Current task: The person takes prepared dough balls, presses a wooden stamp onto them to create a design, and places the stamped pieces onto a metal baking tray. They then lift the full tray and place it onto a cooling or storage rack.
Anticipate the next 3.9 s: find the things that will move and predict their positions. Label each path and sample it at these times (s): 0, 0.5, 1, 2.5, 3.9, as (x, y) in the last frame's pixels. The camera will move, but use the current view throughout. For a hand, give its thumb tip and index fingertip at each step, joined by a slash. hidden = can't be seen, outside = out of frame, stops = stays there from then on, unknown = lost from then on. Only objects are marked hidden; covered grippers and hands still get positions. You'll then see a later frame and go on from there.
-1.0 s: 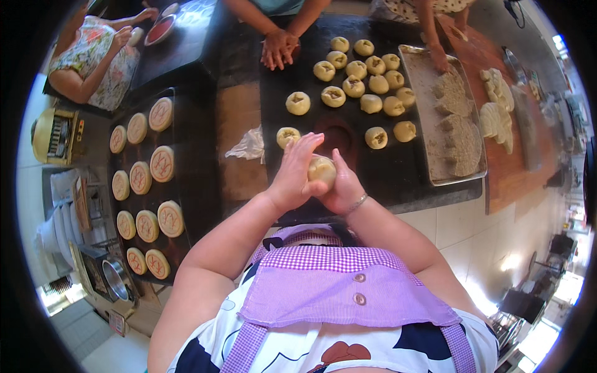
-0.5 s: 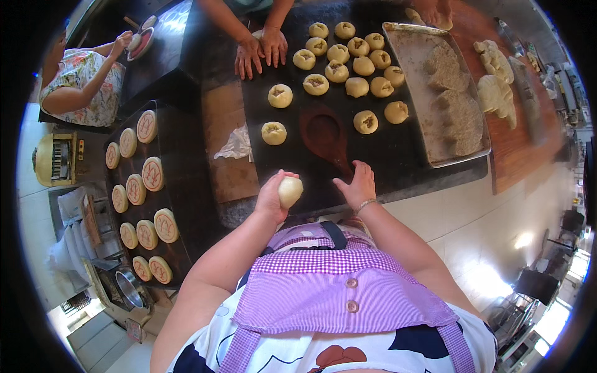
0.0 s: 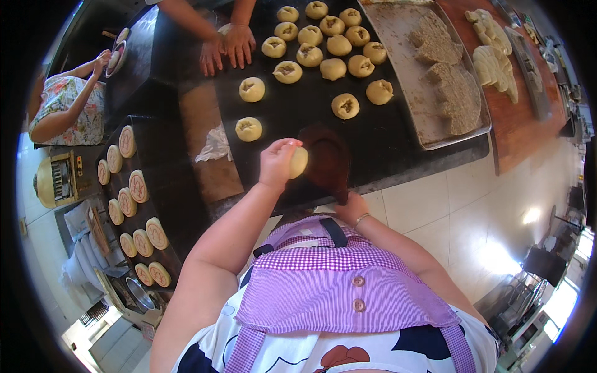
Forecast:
pale yellow dough piece: (297, 162) (333, 164) hidden (318, 130) (177, 272)
dark wooden pastry mold with handle: (326, 159) (330, 178) (323, 181) (331, 129) (331, 130)
left hand: (291, 142)/(298, 143) (333, 162)/(338, 155) (345, 158)/(342, 135) (288, 174)/(275, 162) (165, 274)/(166, 261)
right hand: (334, 205)/(342, 200) (328, 215)/(338, 215) (321, 213)/(325, 221) (345, 166)/(358, 146) (363, 156)/(363, 133)

